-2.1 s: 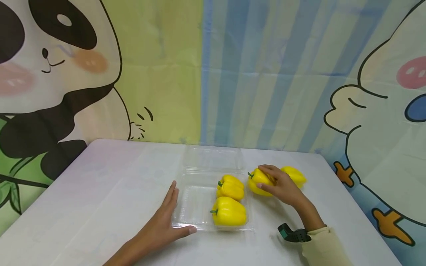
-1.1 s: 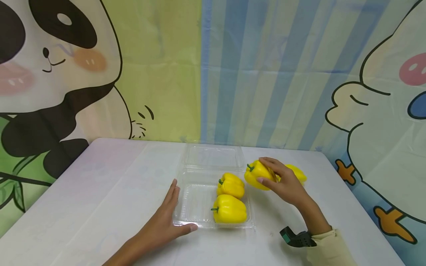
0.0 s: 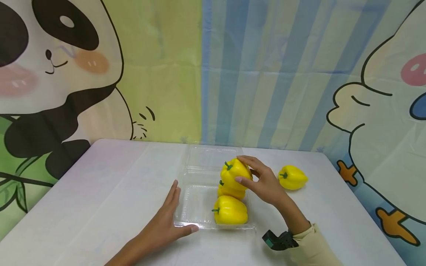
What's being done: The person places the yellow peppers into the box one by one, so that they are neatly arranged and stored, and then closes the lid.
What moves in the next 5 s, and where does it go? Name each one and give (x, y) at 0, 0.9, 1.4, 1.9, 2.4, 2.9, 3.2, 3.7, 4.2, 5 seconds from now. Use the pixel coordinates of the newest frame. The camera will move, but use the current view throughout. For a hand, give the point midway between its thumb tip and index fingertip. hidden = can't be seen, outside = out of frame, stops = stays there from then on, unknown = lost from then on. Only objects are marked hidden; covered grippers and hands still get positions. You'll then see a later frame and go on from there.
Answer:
yellow bell pepper: (236, 174) (218, 181) (207, 188) (197, 195) (193, 202) (195, 204) (194, 205) stops
right hand: (235, 168) (217, 174) (206, 183) (193, 191) (188, 196) (187, 201) (185, 202) stops

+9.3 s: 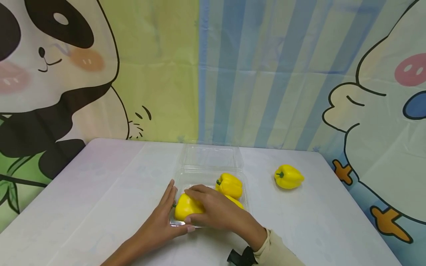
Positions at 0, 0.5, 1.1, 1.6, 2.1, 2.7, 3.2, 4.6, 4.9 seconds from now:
right hand: (182, 206) (186, 196) (213, 184) (234, 176) (256, 169) (279, 163) (288, 165) (288, 174) (288, 174)

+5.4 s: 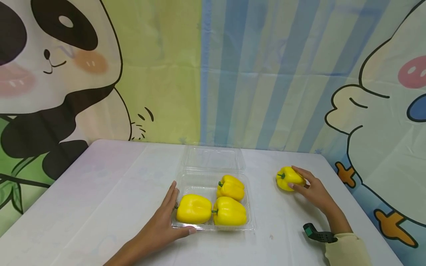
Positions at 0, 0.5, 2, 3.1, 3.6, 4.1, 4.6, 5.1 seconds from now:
yellow bell pepper: (291, 179) (290, 179) (278, 174) (258, 178) (250, 178) (238, 177) (228, 175) (216, 169)
right hand: (289, 176) (290, 176) (279, 173) (259, 177) (251, 176) (239, 176) (227, 173) (215, 166)

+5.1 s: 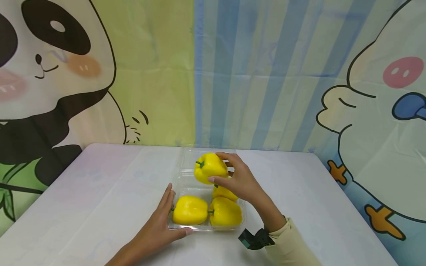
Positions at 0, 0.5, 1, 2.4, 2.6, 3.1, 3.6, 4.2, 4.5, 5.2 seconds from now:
yellow bell pepper: (211, 169) (198, 175) (197, 178) (197, 182) (197, 183) (196, 183) (196, 184) stops
right hand: (210, 167) (197, 172) (194, 175) (191, 179) (192, 178) (193, 178) (193, 181) stops

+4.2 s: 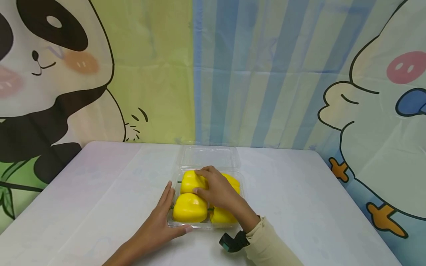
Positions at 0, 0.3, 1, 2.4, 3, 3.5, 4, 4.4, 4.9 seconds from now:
right hand: (192, 181) (192, 181) (193, 182) (194, 182) (194, 179) (195, 179) (196, 177) (201, 174) (221, 162)

